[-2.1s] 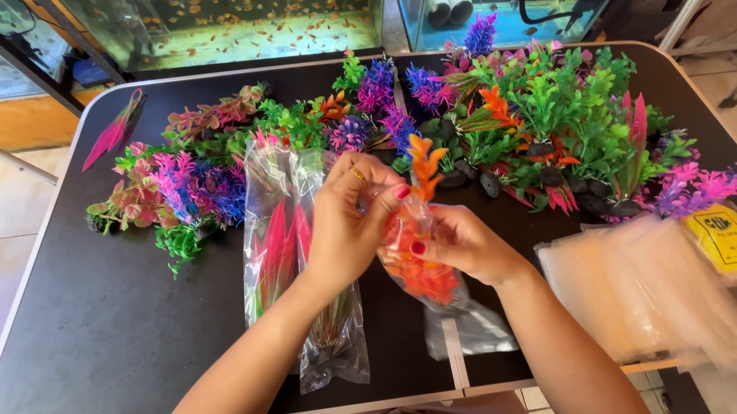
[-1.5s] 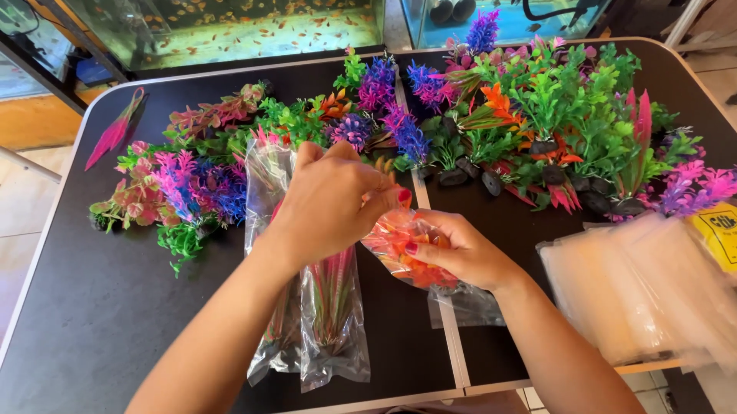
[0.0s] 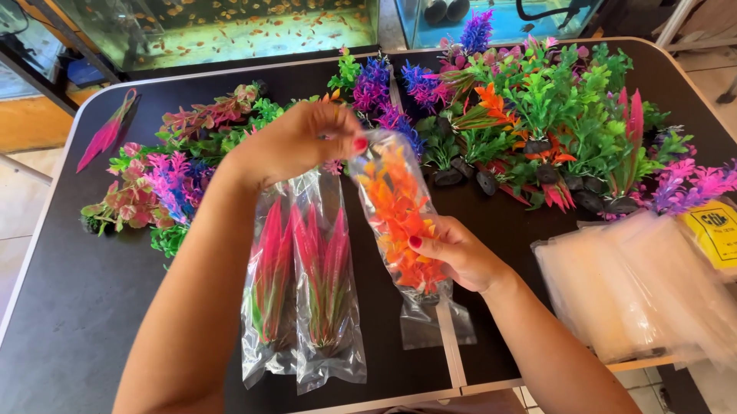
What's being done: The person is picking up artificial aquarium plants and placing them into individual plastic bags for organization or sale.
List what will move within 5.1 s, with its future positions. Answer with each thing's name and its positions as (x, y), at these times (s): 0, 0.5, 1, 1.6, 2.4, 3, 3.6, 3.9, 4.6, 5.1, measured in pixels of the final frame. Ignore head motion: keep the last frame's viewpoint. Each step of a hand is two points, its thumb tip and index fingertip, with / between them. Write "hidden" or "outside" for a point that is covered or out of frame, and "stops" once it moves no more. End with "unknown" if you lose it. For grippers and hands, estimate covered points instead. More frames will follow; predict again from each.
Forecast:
orange artificial plant: (403, 221) (411, 199) (407, 167) (388, 204) (392, 238) (395, 234) (389, 244) (395, 248) (387, 278) (398, 230)
clear plastic bag: (405, 233) (413, 203) (420, 137) (381, 186) (388, 213) (389, 212) (380, 222) (386, 227) (376, 261) (393, 202)
left hand: (368, 150)/(364, 151) (430, 116)/(419, 121) (470, 43)/(458, 52) (337, 55)/(340, 77) (376, 75)/(368, 98) (378, 85)/(362, 73) (323, 98)/(332, 112) (349, 109)/(361, 128) (325, 95)/(326, 107) (380, 154)/(363, 147)
right hand: (408, 242)/(394, 229) (408, 266)/(383, 229) (399, 250)/(393, 199) (410, 255)/(404, 244) (414, 314)/(394, 261) (411, 299)/(396, 274) (406, 313)/(395, 288) (410, 314)/(398, 285) (423, 335)/(399, 290) (405, 298)/(398, 253)

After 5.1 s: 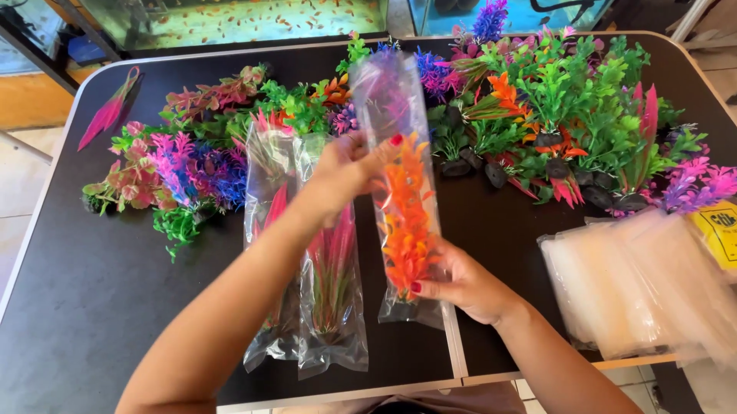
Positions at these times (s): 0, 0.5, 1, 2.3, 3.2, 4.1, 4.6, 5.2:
orange artificial plant: (405, 219) (387, 233) (411, 198) (298, 250) (290, 235) stops
clear plastic bag: (401, 190) (379, 220) (411, 172) (297, 225) stops
clear plastic bag: hidden hidden hidden hidden hidden (647, 215) (634, 118) (421, 279)
left hand: (391, 140)/(372, 133) (339, 96)/(339, 110) (406, 179)/(389, 172) (318, 206)/(285, 143) (345, 235)/(342, 197) (360, 239)/(362, 211) (404, 241)/(409, 215) (448, 277)/(441, 249)
right hand: (410, 287)/(404, 242) (409, 304)/(404, 283) (410, 273)/(419, 214) (319, 362)/(324, 287) (602, 293)/(640, 278) (692, 160)/(686, 163) (688, 121)/(677, 129) (434, 219)/(439, 242)

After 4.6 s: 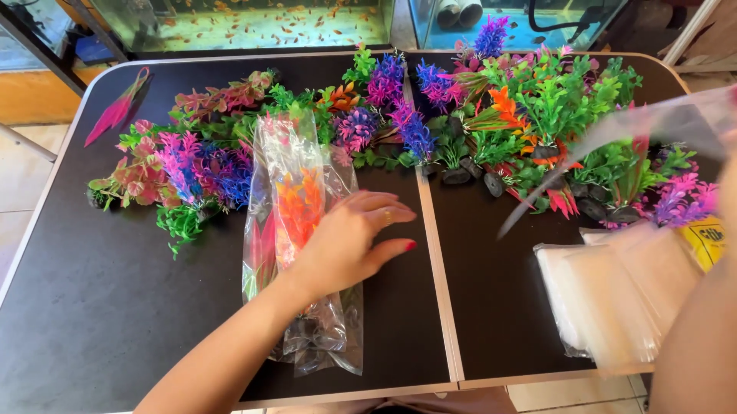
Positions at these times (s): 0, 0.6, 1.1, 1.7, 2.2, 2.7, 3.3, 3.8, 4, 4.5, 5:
clear plastic bag: (628, 132) (423, 281) (405, 280) (397, 253) (408, 259) (397, 254) (387, 235) (398, 257) (398, 265) (394, 291) (387, 296)
left hand: (406, 244)/(411, 219) (448, 279)/(442, 253) (430, 251)/(424, 248) (410, 237)/(396, 232) (392, 208)/(390, 207) (382, 201)/(378, 205) (395, 217)/(378, 218) (391, 209)/(386, 212) (395, 212)/(390, 217) (403, 220)/(395, 230) (408, 232)/(403, 227)
right hand: (678, 137)/(668, 143) (436, 223)/(440, 246) (438, 223)/(441, 216) (404, 261)/(409, 214) (400, 265)/(395, 260) (388, 299)/(392, 292) (393, 298)/(390, 292) (394, 276)/(387, 269) (389, 279)/(387, 253) (402, 241)/(403, 222) (405, 234)/(407, 238)

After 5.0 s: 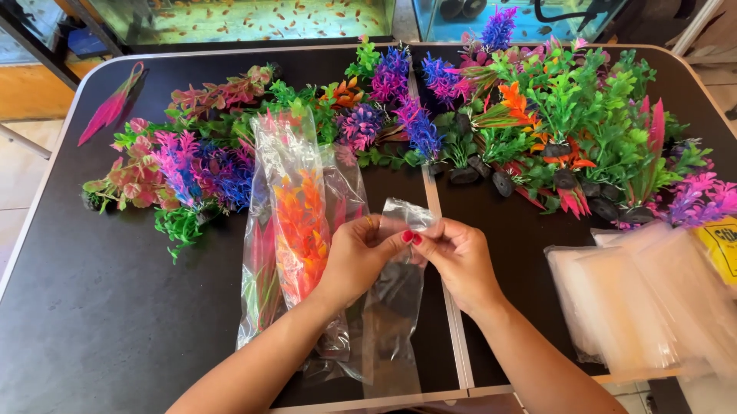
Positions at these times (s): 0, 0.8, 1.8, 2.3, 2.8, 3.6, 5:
blue and magenta artificial plant: (419, 129) (428, 128) (488, 166) (484, 168) (499, 167) (472, 184) (423, 194)
left hand: (415, 233)/(409, 228) (403, 233)/(397, 231) (413, 231)/(410, 229) (418, 242)/(411, 232) (431, 253)/(411, 237) (430, 244)/(412, 225) (438, 237)/(425, 219)
right hand: (412, 235)/(414, 239) (419, 143)/(432, 131) (457, 171)/(470, 162) (457, 183)/(472, 162) (467, 185)/(488, 163) (436, 203)/(463, 176) (405, 220)/(415, 208)

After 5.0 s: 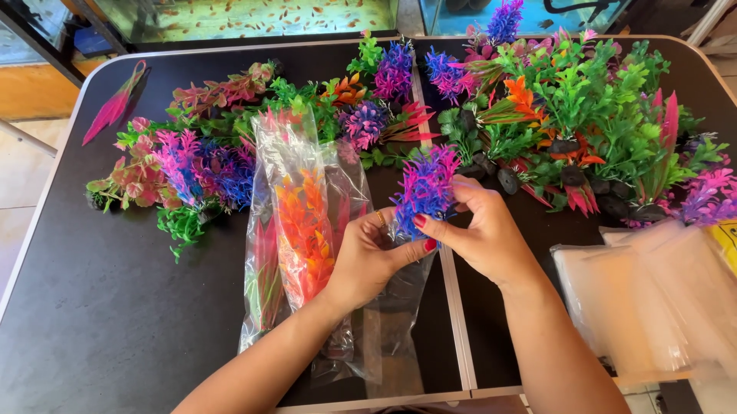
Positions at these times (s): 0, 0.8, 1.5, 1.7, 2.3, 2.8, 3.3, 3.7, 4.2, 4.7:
clear plastic bag: (394, 310) (404, 311) (400, 302) (402, 309) (409, 298) (450, 285) (447, 282) (434, 301) (416, 311) (454, 310)
blue and magenta artificial plant: (425, 195) (418, 217) (426, 210) (411, 215) (379, 201) (377, 208) (381, 192) (390, 201) (389, 200) (401, 207)
left hand: (440, 240)/(428, 220) (438, 248)/(421, 207) (437, 241)/(422, 234) (437, 241)/(420, 227) (404, 206)/(390, 195) (400, 211)/(386, 194) (409, 205)/(391, 192) (416, 215)/(398, 203) (414, 217)/(396, 207) (401, 209)/(406, 225)
right hand: (406, 223)/(417, 210) (417, 239)/(426, 218) (427, 225)/(433, 206) (417, 235)/(421, 223) (407, 248)/(410, 236) (424, 219)/(419, 223) (425, 221)/(422, 212) (426, 223)/(426, 228) (416, 231)/(413, 239) (421, 222)/(423, 224)

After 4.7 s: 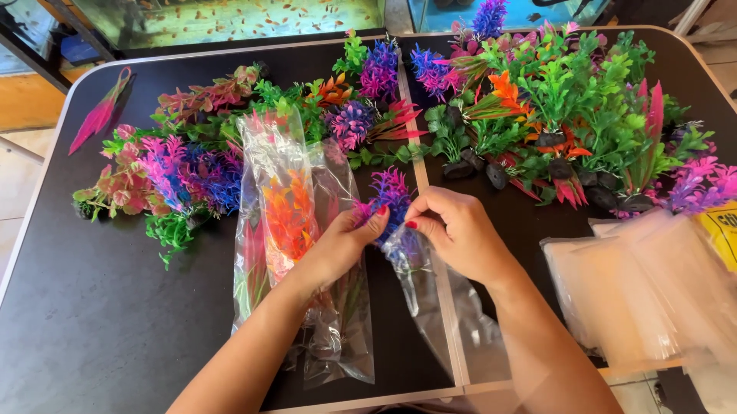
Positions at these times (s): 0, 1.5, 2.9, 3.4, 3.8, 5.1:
clear plastic bag: (443, 305) (406, 303) (367, 297) (394, 280) (387, 253) (407, 249)
blue and magenta artificial plant: (388, 205) (412, 197) (423, 226) (395, 203) (366, 190) (359, 199)
left hand: (388, 207)/(394, 222) (398, 223)/(392, 223) (417, 267)/(403, 266) (412, 228)/(404, 204) (384, 199)/(376, 208) (383, 212)/(364, 203)
right hand: (407, 219)/(409, 220) (410, 217)/(420, 157) (404, 245)/(414, 239) (394, 224)/(451, 166) (403, 218)/(394, 221) (411, 208)/(407, 210)

